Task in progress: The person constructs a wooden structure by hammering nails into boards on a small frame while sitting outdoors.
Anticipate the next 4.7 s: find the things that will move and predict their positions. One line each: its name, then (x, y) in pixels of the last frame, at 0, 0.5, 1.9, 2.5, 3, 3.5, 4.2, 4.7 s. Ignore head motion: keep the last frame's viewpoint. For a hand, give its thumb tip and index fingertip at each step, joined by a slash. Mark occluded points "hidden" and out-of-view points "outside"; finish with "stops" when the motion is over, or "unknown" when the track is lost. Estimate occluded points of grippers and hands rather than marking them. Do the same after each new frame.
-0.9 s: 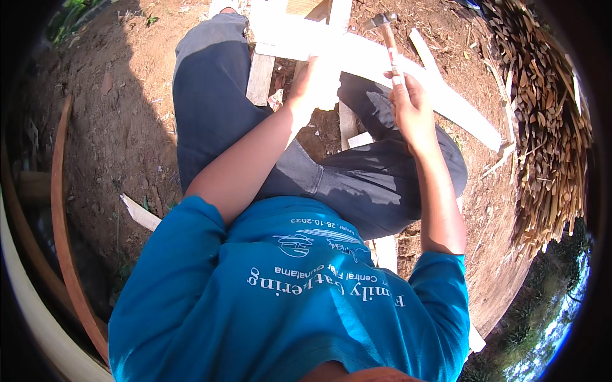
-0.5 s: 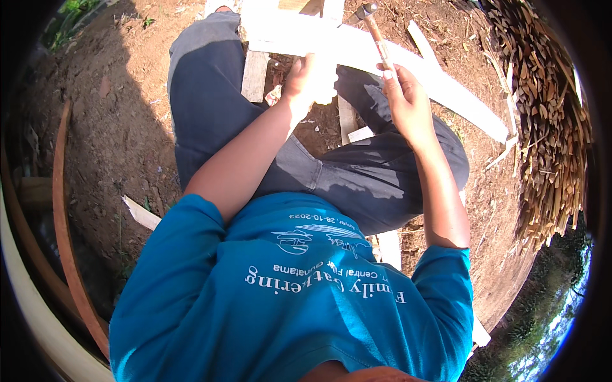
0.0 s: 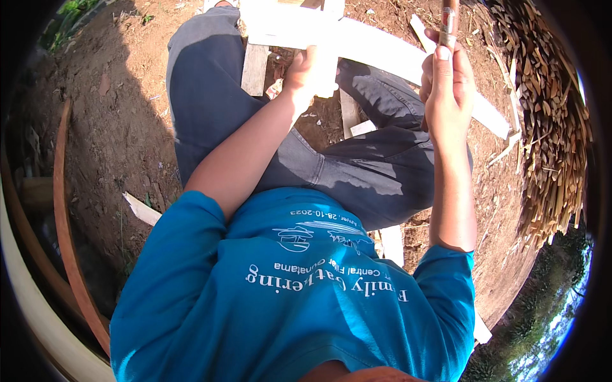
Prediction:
wooden-handled hammer: (449, 19) (466, 29) outside outside (453, 12) (415, 32) (374, 48) (483, 51)
left hand: (328, 56)/(330, 53) (335, 44)/(335, 55) (342, 48)/(341, 55) (336, 52)/(335, 57) (330, 49)/(333, 59) (339, 52)/(341, 66) (340, 51)/(341, 68) (329, 51)/(330, 63)
right hand: (430, 51)/(417, 41) (434, 60)/(424, 46) (361, 21)/(365, 22) (367, 22)/(371, 25) (437, 52)/(424, 37) (399, 72)/(397, 64) (390, 76)/(389, 69) (443, 71)/(436, 56)

